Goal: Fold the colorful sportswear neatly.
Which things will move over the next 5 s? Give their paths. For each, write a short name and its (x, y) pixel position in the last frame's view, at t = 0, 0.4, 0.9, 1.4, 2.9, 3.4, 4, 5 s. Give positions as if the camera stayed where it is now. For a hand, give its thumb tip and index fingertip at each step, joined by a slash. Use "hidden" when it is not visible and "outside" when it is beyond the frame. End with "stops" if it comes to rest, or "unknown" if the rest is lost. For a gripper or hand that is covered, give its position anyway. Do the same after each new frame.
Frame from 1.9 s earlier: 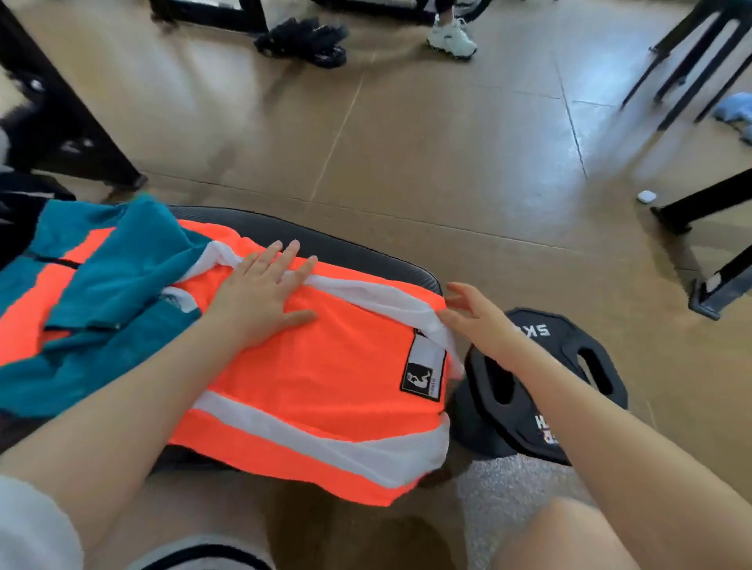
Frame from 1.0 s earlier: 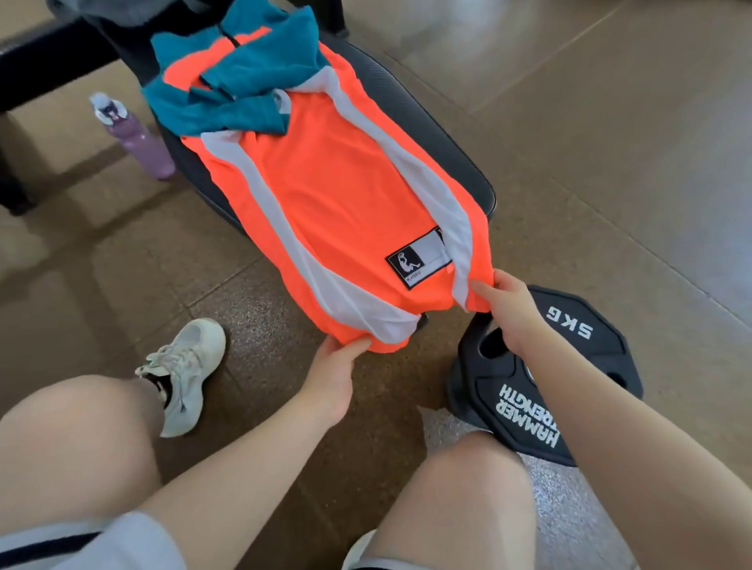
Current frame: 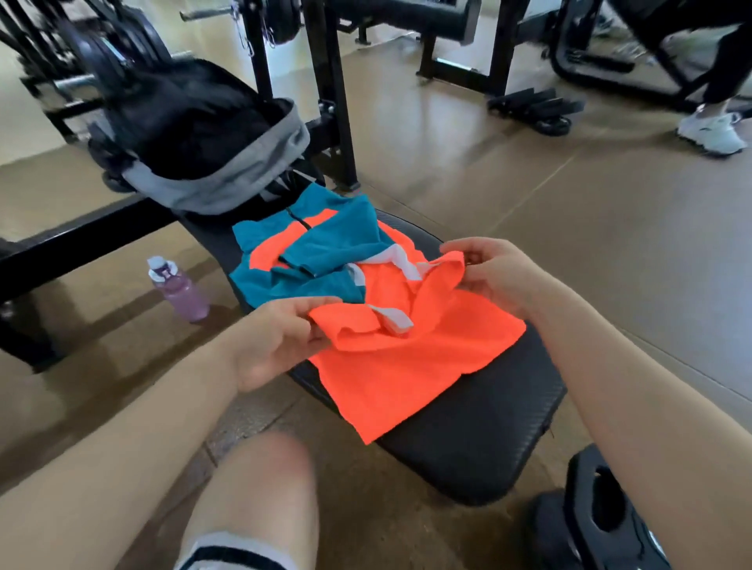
orange and teal sports shirt: (376, 311) (336, 277) (327, 286) (326, 289) (312, 262) (374, 254) (381, 252) (328, 281)
left hand: (312, 345)/(350, 308) (276, 253)/(252, 269) (280, 255)/(268, 260) (263, 234)/(258, 238) (288, 280)/(307, 228) (370, 296)/(382, 238) (330, 276)/(350, 268) (358, 190)/(358, 183)
right hand: (452, 280)/(440, 255) (362, 177)/(360, 183) (362, 209)/(363, 209) (343, 199)/(350, 201) (316, 258)/(326, 240) (383, 308)/(403, 270) (441, 346)/(440, 314) (424, 226)/(427, 218)

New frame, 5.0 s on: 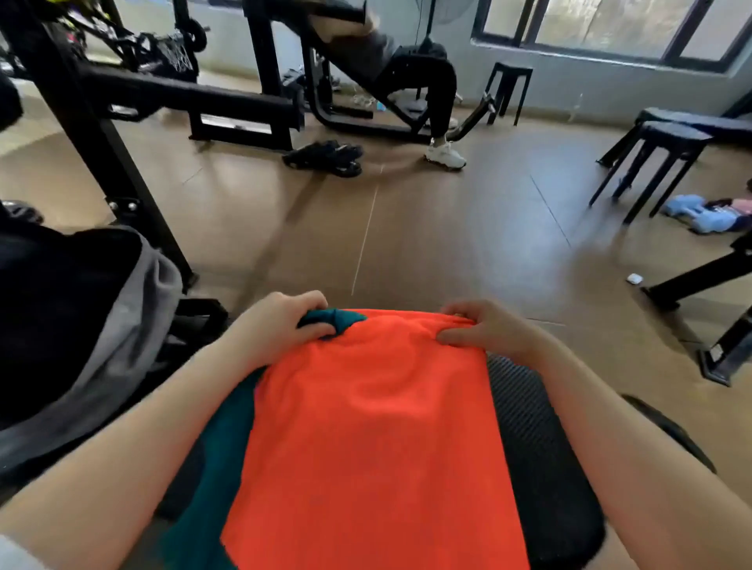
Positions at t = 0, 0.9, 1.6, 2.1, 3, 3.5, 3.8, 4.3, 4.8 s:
orange and teal sports shirt: (364, 447) (375, 444) (362, 428) (357, 409) (362, 443) (375, 427) (373, 426) (378, 414) (375, 416)
left hand: (338, 326)/(324, 315) (354, 390)/(350, 350) outside/(373, 519) (343, 496)/(351, 473) (338, 395)/(333, 368) (337, 363)/(327, 373) (337, 369)/(332, 355) (356, 422)/(350, 363) (418, 427)/(409, 359)
right hand: (433, 337)/(436, 329) (413, 405)/(404, 361) outside/(406, 515) (405, 477)/(407, 442) (422, 392)/(426, 390) (445, 366)/(447, 375) (425, 373)/(427, 359) (452, 385)/(456, 355) (452, 390)/(466, 377)

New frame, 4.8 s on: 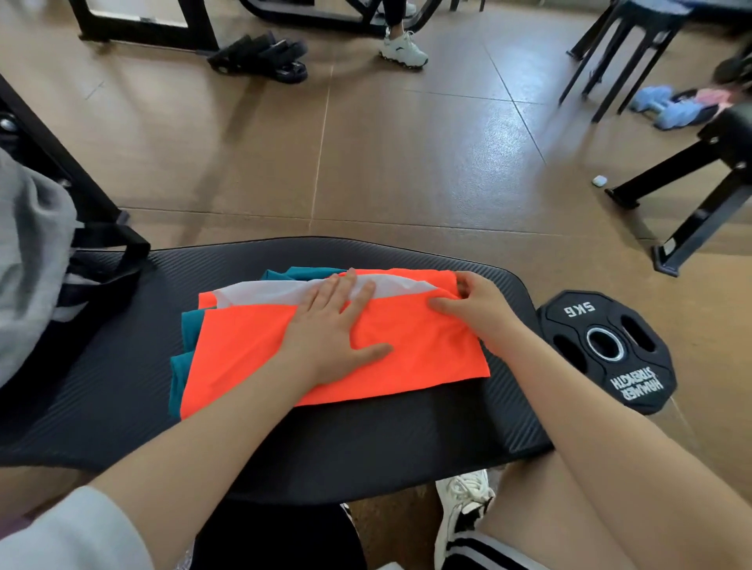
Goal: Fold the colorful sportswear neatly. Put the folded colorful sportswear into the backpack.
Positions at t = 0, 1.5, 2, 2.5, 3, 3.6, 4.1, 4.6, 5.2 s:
orange and teal sports shirt: (341, 338) (282, 322) (296, 293) (151, 61) outside outside outside outside outside
gray and black backpack: (38, 270) (38, 270) (38, 270) (38, 270) (38, 270) outside outside outside outside
left hand: (387, 344)/(373, 275) (246, 314)/(200, 282) (259, 305)/(207, 307) (198, 278)/(145, 266) outside outside outside outside outside
right hand: (422, 302)/(437, 288) (271, 376)/(249, 279) (329, 278)/(346, 282) (237, 150)/(187, 120) outside outside outside outside outside

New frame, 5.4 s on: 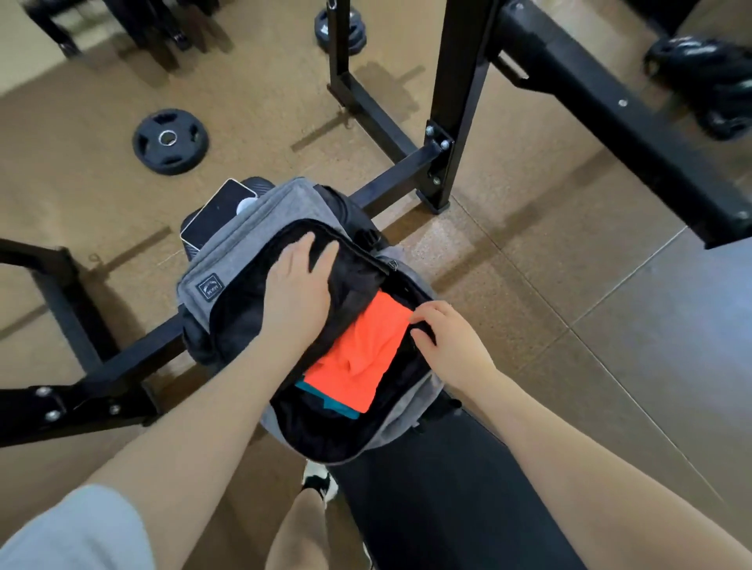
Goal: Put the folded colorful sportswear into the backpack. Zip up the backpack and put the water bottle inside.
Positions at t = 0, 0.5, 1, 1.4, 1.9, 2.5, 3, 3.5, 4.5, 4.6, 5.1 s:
gray and black backpack: (311, 317) (313, 313) (308, 308) (300, 312) (292, 327) outside (217, 519) (226, 485) (188, 437) (192, 432) (199, 420)
purple water bottle with white cap: (265, 381) (265, 381) (265, 381) (265, 381) (265, 381) (265, 381) (265, 381) (265, 381) (265, 381) (265, 381) (253, 310)
left hand: (319, 282)/(326, 246) (345, 281)/(336, 258) (365, 350)/(358, 330) (359, 379)/(367, 384) (305, 422)/(300, 406) unknown
right hand: (416, 324)/(409, 315) (416, 307)/(411, 313) (435, 385)/(428, 396) (386, 371)/(390, 379) (357, 381)/(328, 363) outside (156, 550)/(167, 535) (165, 548)/(174, 551) (236, 385)/(240, 379) (245, 362)/(247, 356) (261, 328)/(268, 304)

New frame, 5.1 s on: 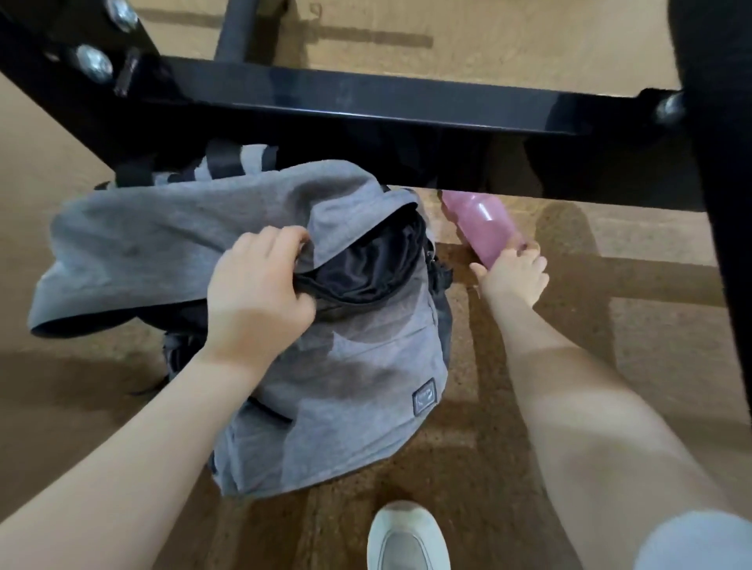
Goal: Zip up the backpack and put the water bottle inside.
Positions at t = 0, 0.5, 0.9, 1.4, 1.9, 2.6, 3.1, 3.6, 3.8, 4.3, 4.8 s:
gray and black backpack: (282, 317) (280, 323) (288, 324) (266, 360) outside outside (293, 514) (308, 519) (310, 522) (282, 545) outside
purple water bottle with white cap: (482, 223) (470, 299) (487, 313) (500, 279) (489, 204) (550, 263) (470, 353) (460, 457) (460, 464) (428, 492) (333, 541)
left hand: (293, 284)/(299, 243) (361, 299)/(314, 251) (374, 225)/(373, 164) (314, 215)/(303, 207) (128, 417)/(144, 318) (392, 350)/(380, 308) (373, 342)/(389, 305) (385, 348)/(397, 328) (392, 343)/(396, 337) (326, 280)/(336, 282) (285, 296)/(278, 292)
right hand: (478, 260)/(523, 232) (453, 331)/(506, 321) (462, 314)/(513, 300) (463, 302)/(547, 253) (418, 291)/(521, 183) (495, 323)/(533, 266) (422, 429)/(442, 332) (424, 377)/(429, 376) (414, 381)/(454, 372) (363, 416)/(430, 350) (234, 474)/(328, 369)

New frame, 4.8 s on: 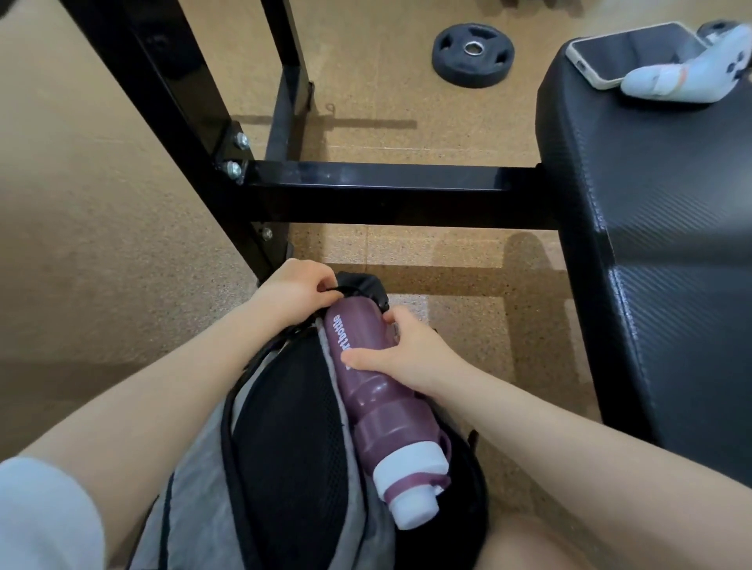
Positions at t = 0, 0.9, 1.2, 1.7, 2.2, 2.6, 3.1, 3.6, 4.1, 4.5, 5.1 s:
purple water bottle with white cap: (381, 402) (360, 397) (359, 402) (363, 411) (362, 424) (359, 428) (343, 432) (348, 434) (339, 431) (347, 431) (331, 436)
left hand: (342, 287)/(336, 287) (325, 320)/(322, 322) (323, 321)/(321, 322) (318, 306)/(333, 297) (309, 325)/(304, 319) (300, 283)/(299, 292) (293, 294)/(306, 303) (307, 313)/(303, 297) (292, 313)/(291, 300) (313, 289)/(307, 292) (308, 291)/(314, 297)
right hand: (338, 351)/(372, 318) (322, 334)/(366, 293) (357, 368)/(348, 284) (363, 371)/(351, 297) (358, 376)/(348, 301) (358, 388)/(342, 303) (346, 393)/(329, 307) (348, 395)/(338, 307) (336, 392)/(326, 304) (342, 395)/(325, 302) (331, 299)/(326, 286)

